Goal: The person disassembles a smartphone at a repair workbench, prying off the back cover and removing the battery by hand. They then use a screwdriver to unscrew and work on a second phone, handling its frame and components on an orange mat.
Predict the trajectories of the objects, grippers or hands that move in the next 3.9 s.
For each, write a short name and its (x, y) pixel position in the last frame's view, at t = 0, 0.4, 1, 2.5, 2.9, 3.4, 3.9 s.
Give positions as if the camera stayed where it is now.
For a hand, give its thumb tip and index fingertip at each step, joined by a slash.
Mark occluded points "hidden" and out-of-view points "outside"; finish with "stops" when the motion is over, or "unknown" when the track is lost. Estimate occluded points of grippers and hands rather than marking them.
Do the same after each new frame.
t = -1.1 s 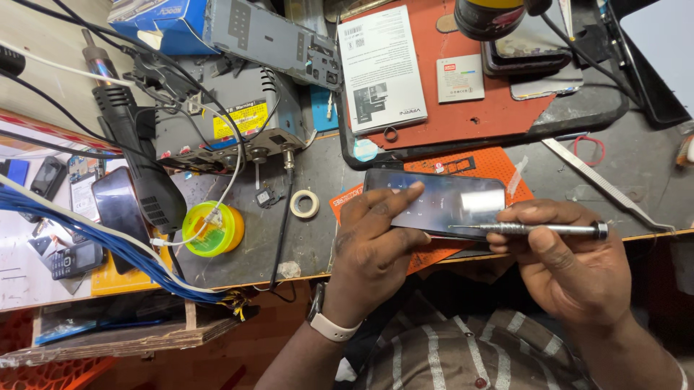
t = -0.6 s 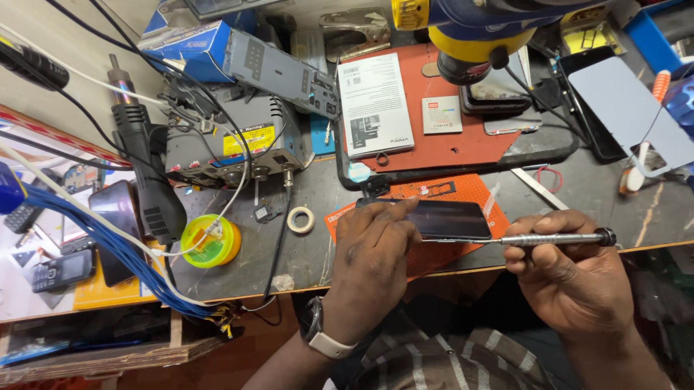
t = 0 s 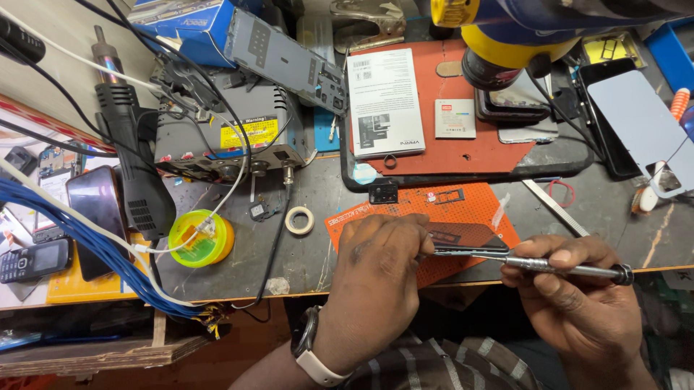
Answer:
silver precision screwdriver: (553, 266) (547, 262) (532, 269) (522, 280) (528, 281) stops
left hand: (407, 258)/(422, 247) (408, 253)/(426, 226) (406, 253)/(425, 227) (404, 257)/(422, 241) stops
right hand: (549, 279)/(556, 268) (542, 272)/(543, 258) (519, 278)/(522, 256) (516, 292)/(508, 281) (528, 297)/(518, 292) (529, 294)/(522, 289) (523, 291)/(519, 282)

